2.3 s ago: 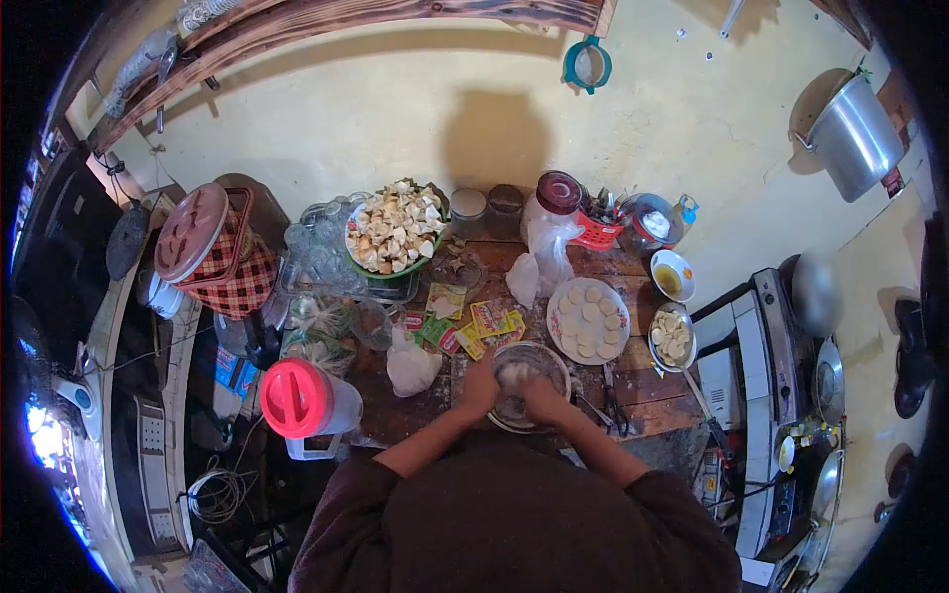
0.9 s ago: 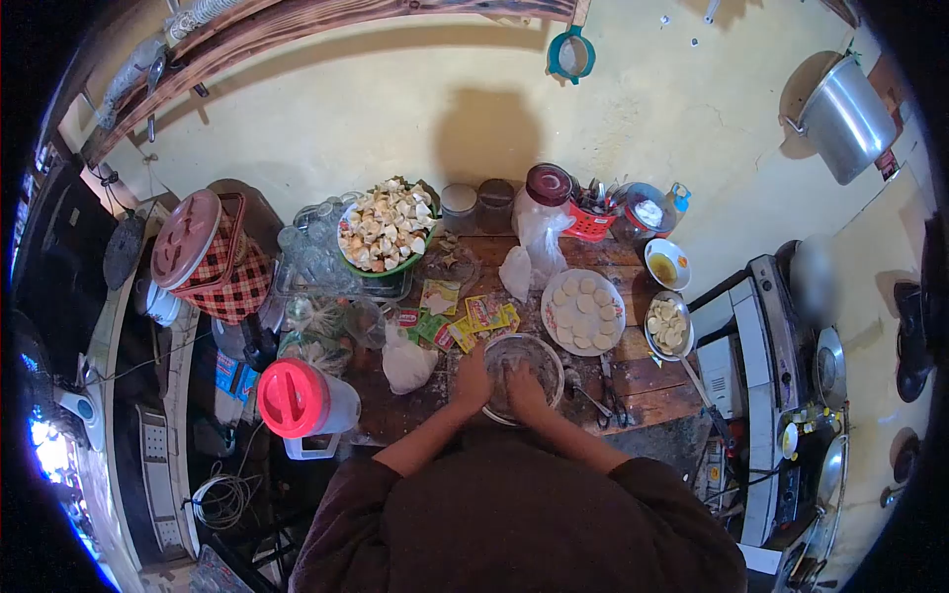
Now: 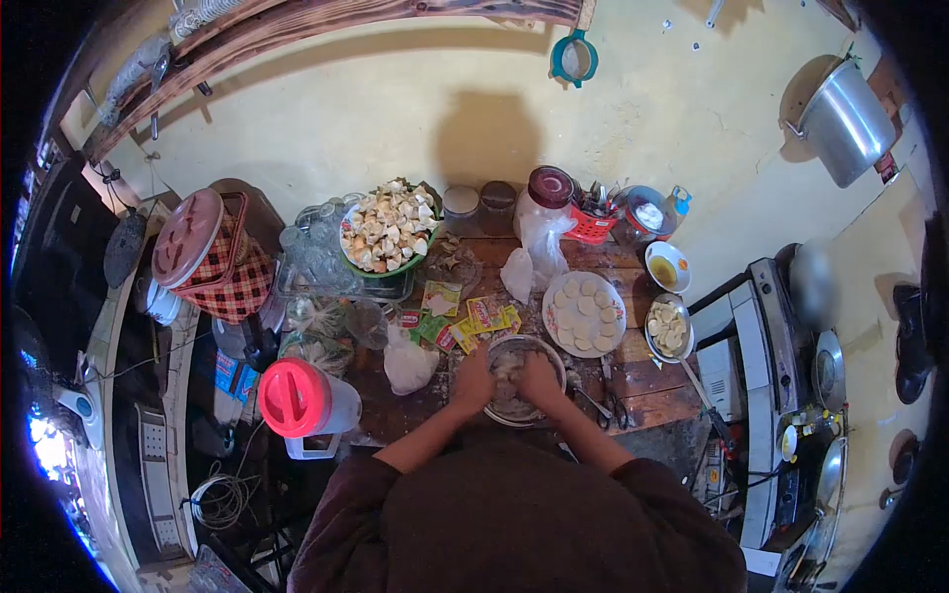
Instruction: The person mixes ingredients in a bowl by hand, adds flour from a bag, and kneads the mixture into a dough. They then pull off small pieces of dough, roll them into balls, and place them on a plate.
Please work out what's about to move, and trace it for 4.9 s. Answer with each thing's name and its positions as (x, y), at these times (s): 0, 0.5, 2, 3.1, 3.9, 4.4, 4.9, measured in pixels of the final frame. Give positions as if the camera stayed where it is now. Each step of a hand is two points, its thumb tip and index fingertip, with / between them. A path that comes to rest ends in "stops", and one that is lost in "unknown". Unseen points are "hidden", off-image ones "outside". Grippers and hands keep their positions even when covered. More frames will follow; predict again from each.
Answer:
left hand: (486, 370)/(482, 341) (486, 370)/(486, 341) (487, 369)/(482, 342) (485, 368)/(480, 340) (491, 364)/(486, 333) (515, 383)/(517, 352) (523, 383)/(529, 358)
right hand: (513, 378)/(523, 363) (510, 389)/(520, 370) (510, 376)/(502, 358) (498, 378)/(505, 356) (528, 390)/(521, 371) (525, 395)/(523, 359) (555, 372)/(570, 340)

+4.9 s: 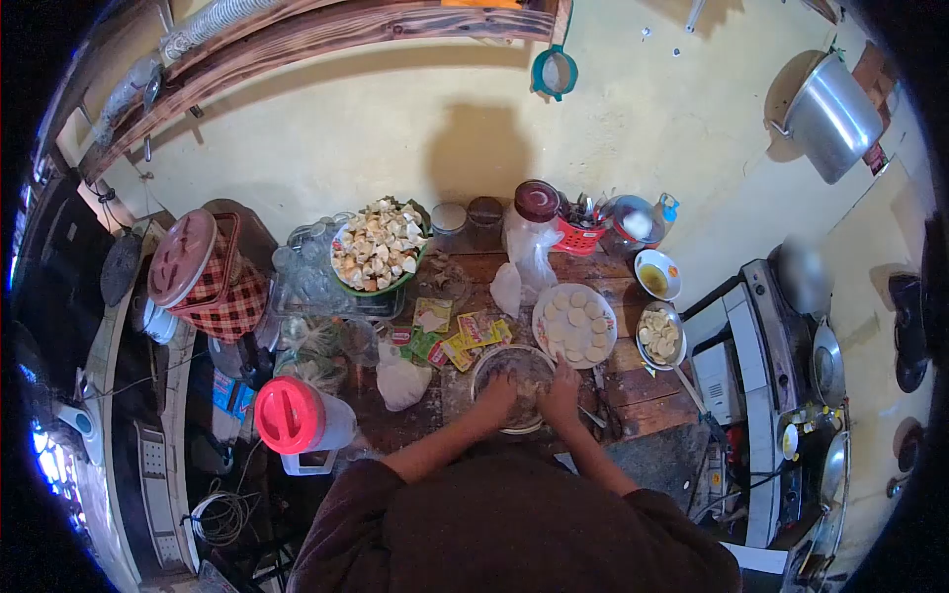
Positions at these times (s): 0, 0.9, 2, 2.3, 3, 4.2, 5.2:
lump of dough: (519, 391) (521, 385) (505, 385) (514, 374) (502, 386) (502, 393) (499, 399)
left hand: (514, 396)/(520, 372) (528, 404)/(529, 378) (524, 371)/(517, 376) (521, 344)/(525, 374) (507, 383)/(506, 370) (500, 397)/(494, 392) (477, 387)/(479, 364)
right hand: (546, 385)/(559, 353) (536, 386)/(550, 358) (532, 381)/(543, 351) (532, 386)/(542, 357) (536, 385)/(541, 353) (528, 386)/(543, 356) (512, 387)/(512, 378)

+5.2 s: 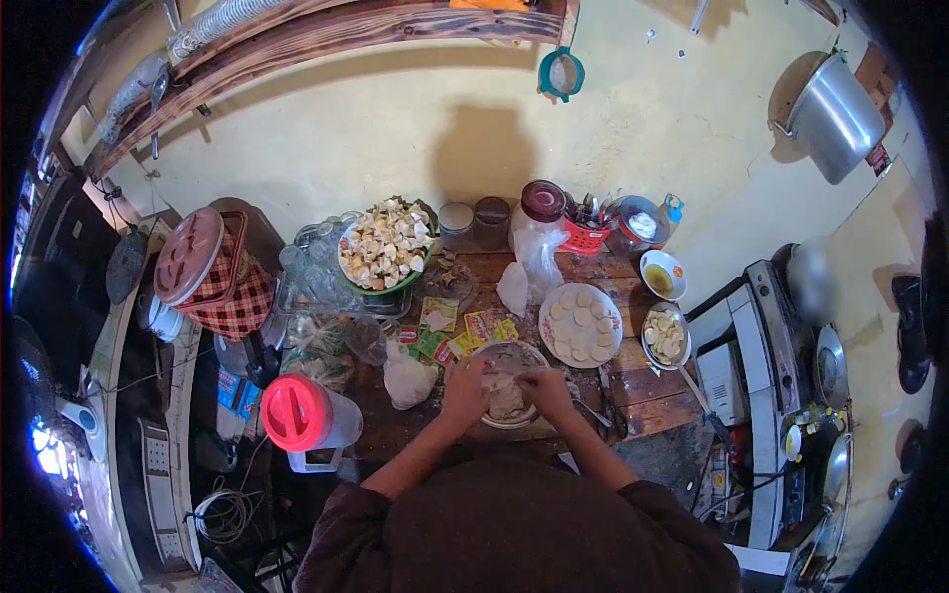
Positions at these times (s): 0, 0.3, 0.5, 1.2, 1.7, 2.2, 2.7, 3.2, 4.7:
lump of dough: (506, 397) (502, 392) (499, 390) (500, 382) (501, 393) (507, 380) (510, 379) (511, 378) (498, 380)
left hand: (485, 385)/(486, 362) (478, 369)/(467, 344) (472, 373)/(451, 340) (478, 377)/(465, 340) (473, 379)/(462, 344) (476, 379)/(468, 344) (472, 374)/(462, 347) (469, 367)/(459, 347) (475, 373)/(467, 352)
right hand: (519, 385)/(519, 377) (494, 401)/(494, 380) (485, 401)/(489, 379) (519, 394)/(516, 388) (504, 414)/(497, 397) (518, 401)/(516, 394) (478, 405)/(481, 402) (491, 410)/(491, 404) (507, 379)/(498, 368)

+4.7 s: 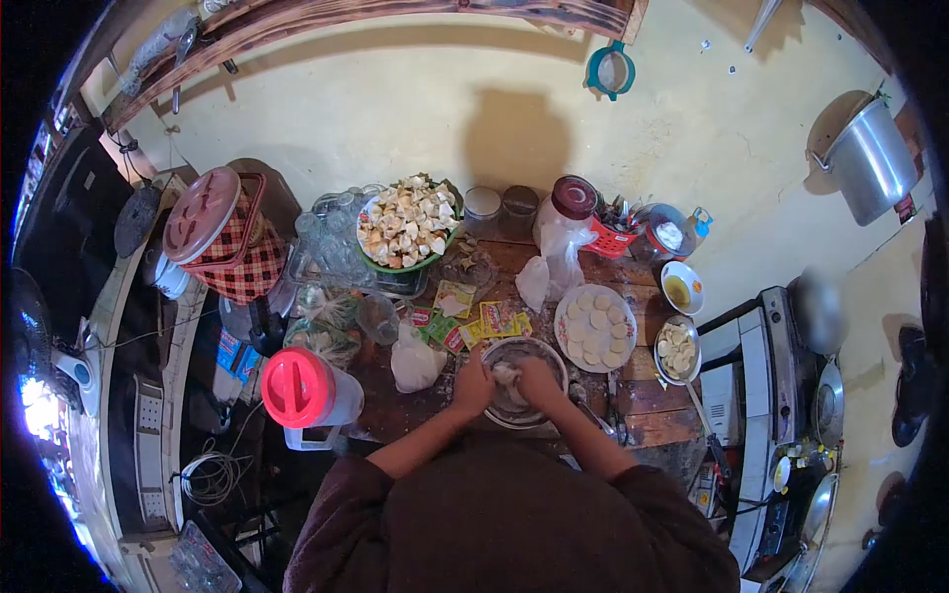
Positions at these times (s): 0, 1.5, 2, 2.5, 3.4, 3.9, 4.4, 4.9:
lump of dough: (507, 375) (524, 364) (525, 401) (519, 370) (511, 374) (516, 393) (513, 378) (511, 383)
right hand: (517, 375)/(509, 363) (526, 371)/(531, 359) (528, 398)/(531, 391) (523, 377)/(532, 361) (511, 390)/(522, 378) (529, 395)/(532, 372) (510, 386)/(521, 381) (512, 395)/(522, 367)

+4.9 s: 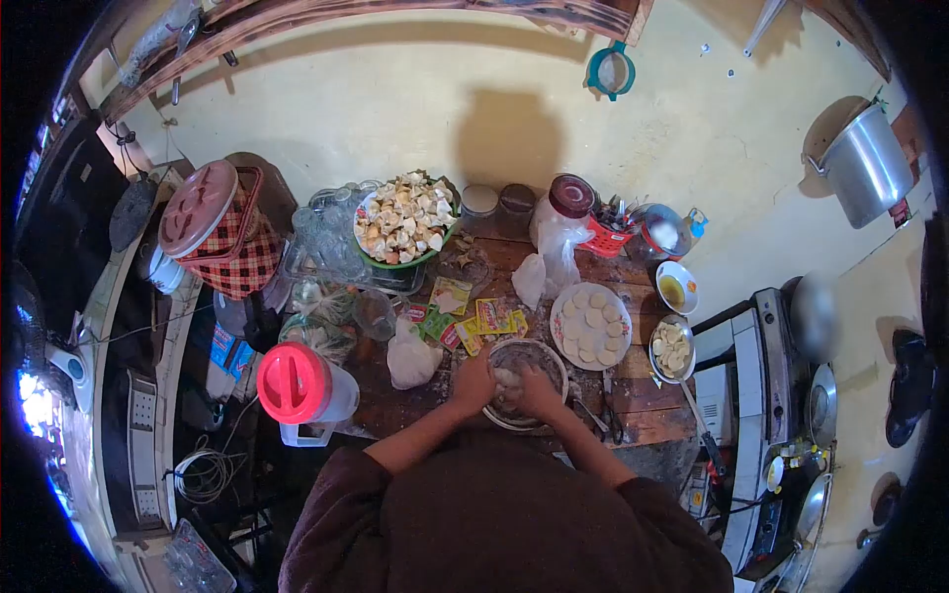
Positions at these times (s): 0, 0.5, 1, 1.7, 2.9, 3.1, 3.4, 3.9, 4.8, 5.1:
right hand: (509, 392)/(519, 364) (516, 379)/(522, 373) (504, 397)/(510, 362) (518, 408)/(511, 396) (512, 390)/(518, 371) (492, 398)/(505, 381) (520, 374)/(530, 366) (506, 387)/(515, 369) (526, 391)/(527, 367) (517, 397)/(527, 381)

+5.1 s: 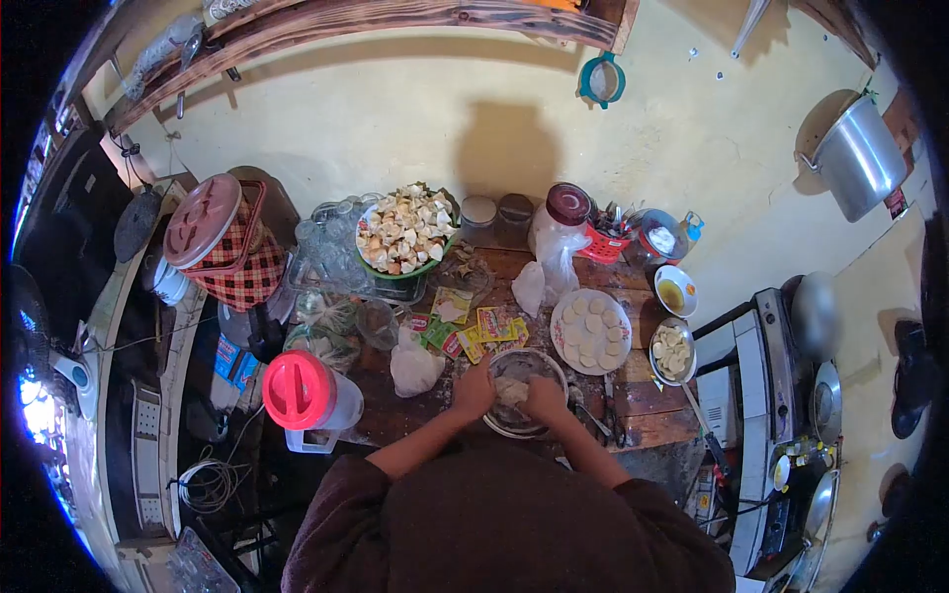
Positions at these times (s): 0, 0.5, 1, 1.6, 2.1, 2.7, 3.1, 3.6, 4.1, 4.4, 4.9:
plastic bag of flour: (417, 365) (417, 365) (417, 365) (415, 364) (423, 364) (521, 374) (567, 381) (565, 381) (565, 377) (561, 379) (570, 381)
left hand: (488, 373)/(485, 351) (491, 374)/(488, 354) (490, 376)/(487, 356) (412, 369)/(392, 347) (416, 352)/(414, 345) (521, 370)/(537, 362) (541, 384)/(560, 375) (513, 370)/(518, 352) stops
right hand: (519, 402)/(529, 386) (499, 409)/(506, 379) (517, 412)/(510, 406) (524, 408)/(513, 393) (520, 409)/(515, 389) (573, 356)/(510, 370) (599, 369)/(569, 364) (584, 388)/(591, 366) (580, 384)/(593, 363) (574, 386)/(592, 362) (585, 390)/(601, 365)

